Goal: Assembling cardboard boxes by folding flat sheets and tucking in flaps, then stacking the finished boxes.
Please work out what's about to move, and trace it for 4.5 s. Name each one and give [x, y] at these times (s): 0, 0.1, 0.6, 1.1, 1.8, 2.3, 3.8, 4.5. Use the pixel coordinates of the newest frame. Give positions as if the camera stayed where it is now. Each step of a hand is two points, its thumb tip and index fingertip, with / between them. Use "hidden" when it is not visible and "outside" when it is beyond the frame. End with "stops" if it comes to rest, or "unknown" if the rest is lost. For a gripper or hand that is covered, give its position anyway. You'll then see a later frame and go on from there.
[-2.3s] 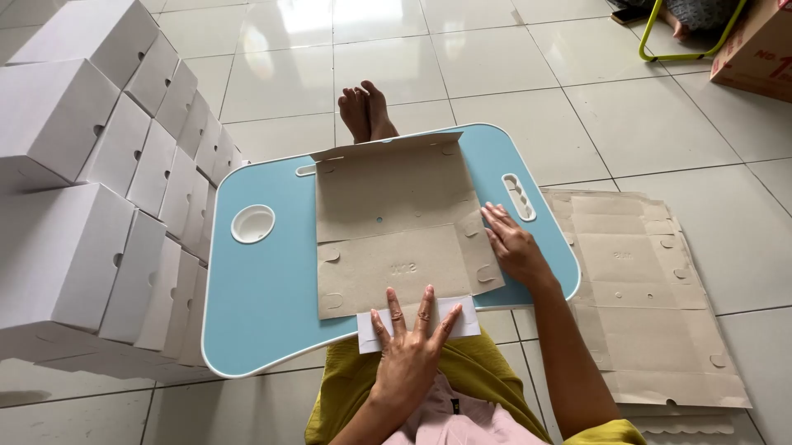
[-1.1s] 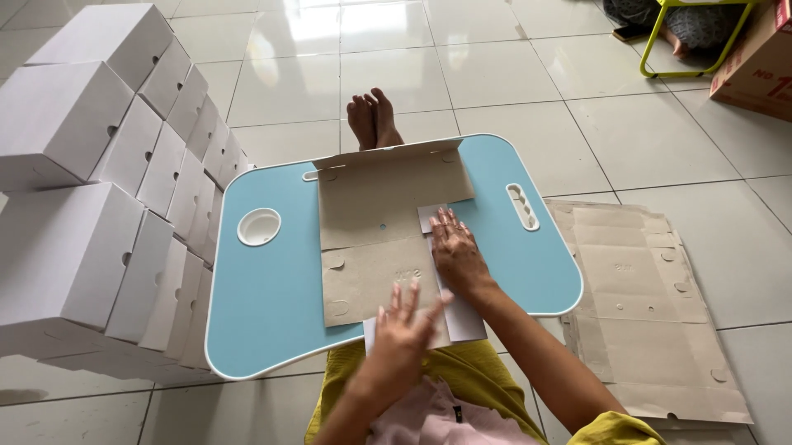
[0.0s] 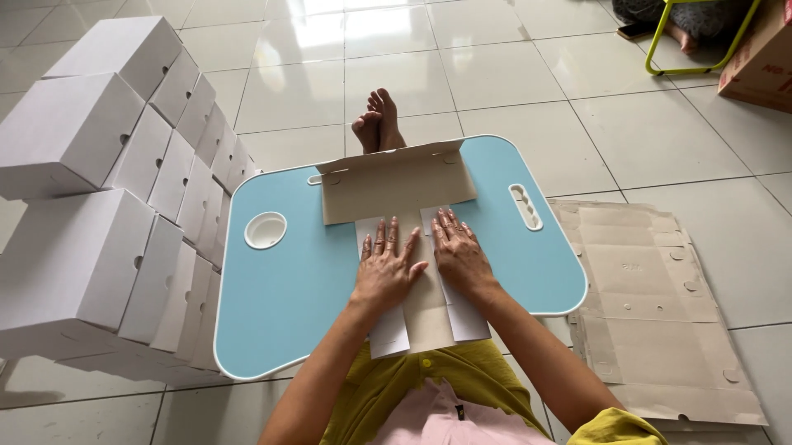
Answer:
left hand: [429, 261]/[416, 230] [440, 264]/[431, 227] [446, 283]/[437, 251] [447, 290]/[440, 255] [449, 290]/[440, 255] [379, 235]/[386, 207] [379, 189]/[372, 168] [392, 188]/[371, 171]
right hand: [436, 243]/[433, 220] [437, 244]/[433, 220] [424, 187]/[420, 169] [477, 161]/[480, 147] [446, 165]/[447, 144] [418, 182]/[423, 163] [420, 179]/[421, 163] [406, 173]/[419, 152]

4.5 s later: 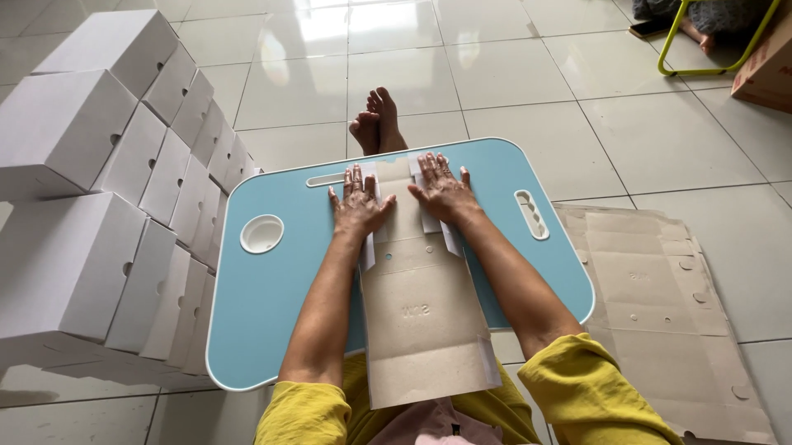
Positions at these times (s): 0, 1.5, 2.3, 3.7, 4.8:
white and brown foldable cardboard box: [411, 266] [405, 265] [398, 261] [387, 253] [382, 255]
left hand: [392, 198]/[371, 179] [386, 386]/[387, 374] [348, 340]/[347, 335] [457, 326]/[457, 306] [439, 316]/[439, 291]
right hand: [408, 183]/[421, 161] [478, 388]/[479, 363] [470, 326]/[487, 338] [465, 310]/[461, 305] [460, 298]/[463, 281]

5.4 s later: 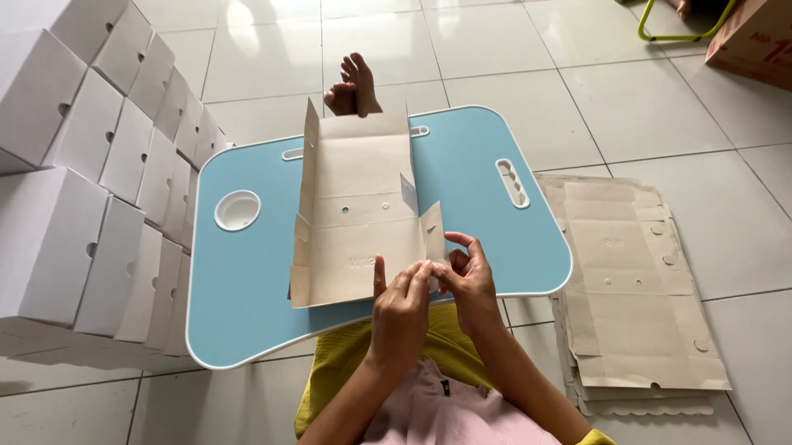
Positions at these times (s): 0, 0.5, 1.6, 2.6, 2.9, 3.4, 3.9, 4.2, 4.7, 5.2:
white and brown foldable cardboard box: [363, 216] [367, 216] [372, 212] [413, 199] [418, 200] [409, 199] [408, 207] [405, 207] [407, 210] [388, 212]
left hand: [426, 288]/[428, 262] [432, 291]/[433, 262] [312, 280]/[303, 250] [407, 282]/[402, 257] [412, 281]/[412, 257] [402, 284]/[396, 261] [380, 282]/[361, 259] [376, 285]/[361, 266] [341, 237]/[339, 217] [445, 170]/[424, 175]
right hand: [434, 267]/[446, 236] [437, 266]/[442, 240] [443, 276]/[439, 268] [436, 282]/[433, 255] [432, 291]/[428, 259] [410, 293]/[407, 275] [398, 298]/[395, 283] [388, 308]/[380, 289] [496, 212]/[491, 202] [453, 217]/[452, 224]

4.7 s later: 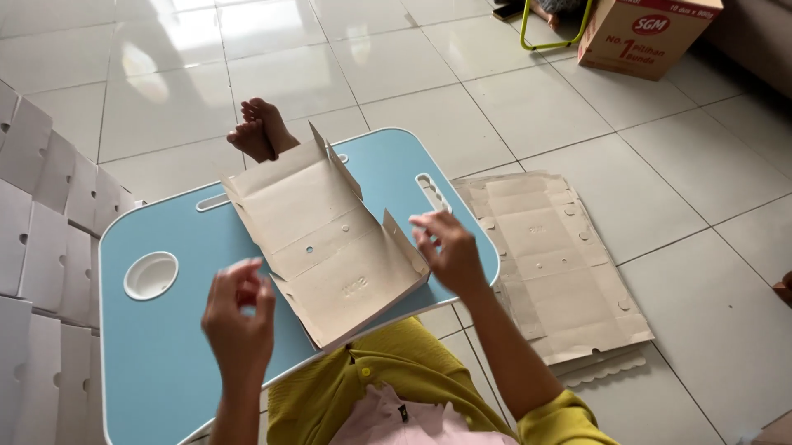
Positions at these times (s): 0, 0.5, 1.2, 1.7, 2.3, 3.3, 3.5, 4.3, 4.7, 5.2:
white and brown foldable cardboard box: [330, 244] [318, 247] [311, 244] [308, 242] [305, 244] [307, 245] [305, 248] [334, 242] [339, 236] [342, 236]
left hand: [265, 285]/[258, 264] [369, 195]/[350, 203] [350, 228]/[354, 220] [368, 233]/[361, 230] [370, 232]/[362, 228] [363, 239]/[363, 233] [360, 241]/[362, 232] [254, 283]/[233, 274] [307, 279]/[262, 262] [300, 292]/[270, 268]
right hand: [419, 230]/[414, 221] [382, 241]/[383, 248] [380, 229]/[378, 230] [374, 230]/[372, 235] [374, 233]/[371, 235] [366, 233]/[370, 239] [368, 226]/[379, 228] [385, 214]/[385, 202] [273, 263]/[289, 272] [282, 243]/[295, 256]

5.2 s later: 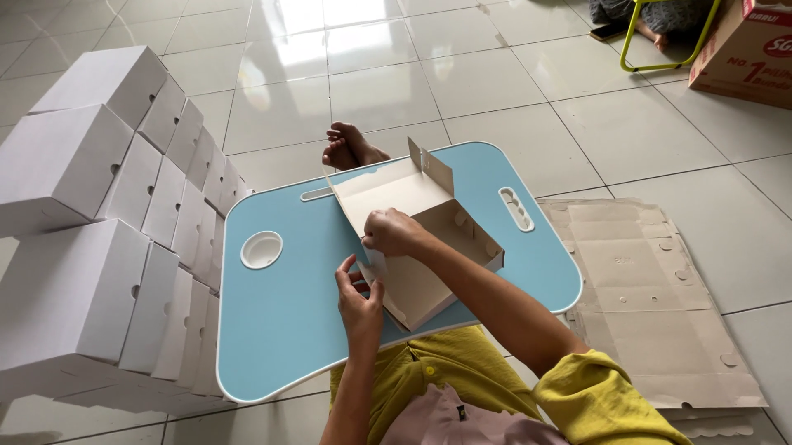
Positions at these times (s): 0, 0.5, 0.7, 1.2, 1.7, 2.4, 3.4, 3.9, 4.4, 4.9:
left hand: [377, 282]/[353, 257] [374, 276]/[360, 258] [379, 273]/[363, 255] [379, 277]/[364, 258] [379, 270]/[362, 265] [384, 276]/[364, 268] [384, 279]/[366, 263] [371, 274]/[359, 259] [373, 270]/[370, 277] [351, 263]/[342, 261]
right hand: [364, 236]/[374, 249] [397, 271]/[383, 261] [399, 272]/[386, 260] [397, 271]/[383, 259] [398, 276]/[386, 263] [395, 275]/[383, 266] [390, 278]/[384, 266] [392, 274]/[384, 262] [385, 280]/[377, 271] [391, 265]/[377, 256]

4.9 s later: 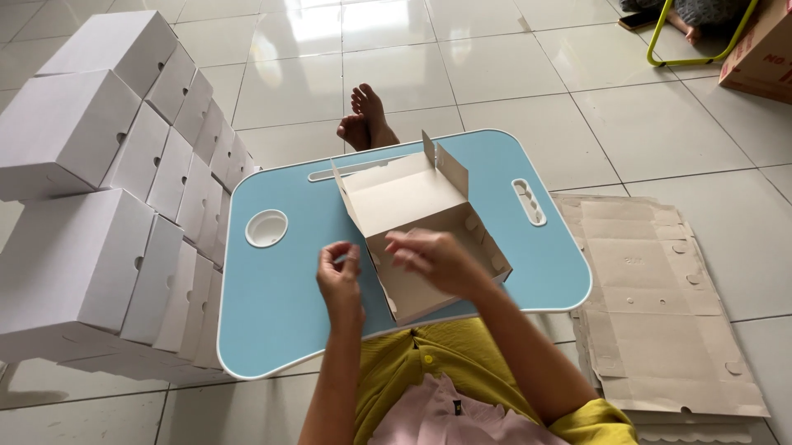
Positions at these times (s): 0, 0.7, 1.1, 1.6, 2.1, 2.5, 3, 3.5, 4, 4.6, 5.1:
white and brown foldable cardboard box: [421, 231] [419, 229] [406, 224] [407, 239] [405, 265] [396, 256] [398, 256] [391, 264] [390, 265] [393, 262] [390, 258]
left hand: [356, 247]/[347, 244] [358, 200]/[360, 201] [362, 206]/[361, 200] [330, 237]/[303, 219] [470, 327]/[439, 301] [425, 293]/[424, 292] [435, 287]/[441, 272] [440, 283]/[444, 274] [450, 282]/[451, 280] [456, 282]/[456, 284] [452, 278]/[459, 281]
right hand: [398, 252]/[384, 242] [446, 164]/[442, 172] [454, 185]/[455, 190] [446, 238]/[487, 184] [436, 289]/[454, 259] [445, 301]/[467, 269] [456, 289]/[467, 274] [464, 279]/[456, 271] [462, 279]/[457, 272] [464, 272]/[469, 273] [467, 275]/[471, 271]

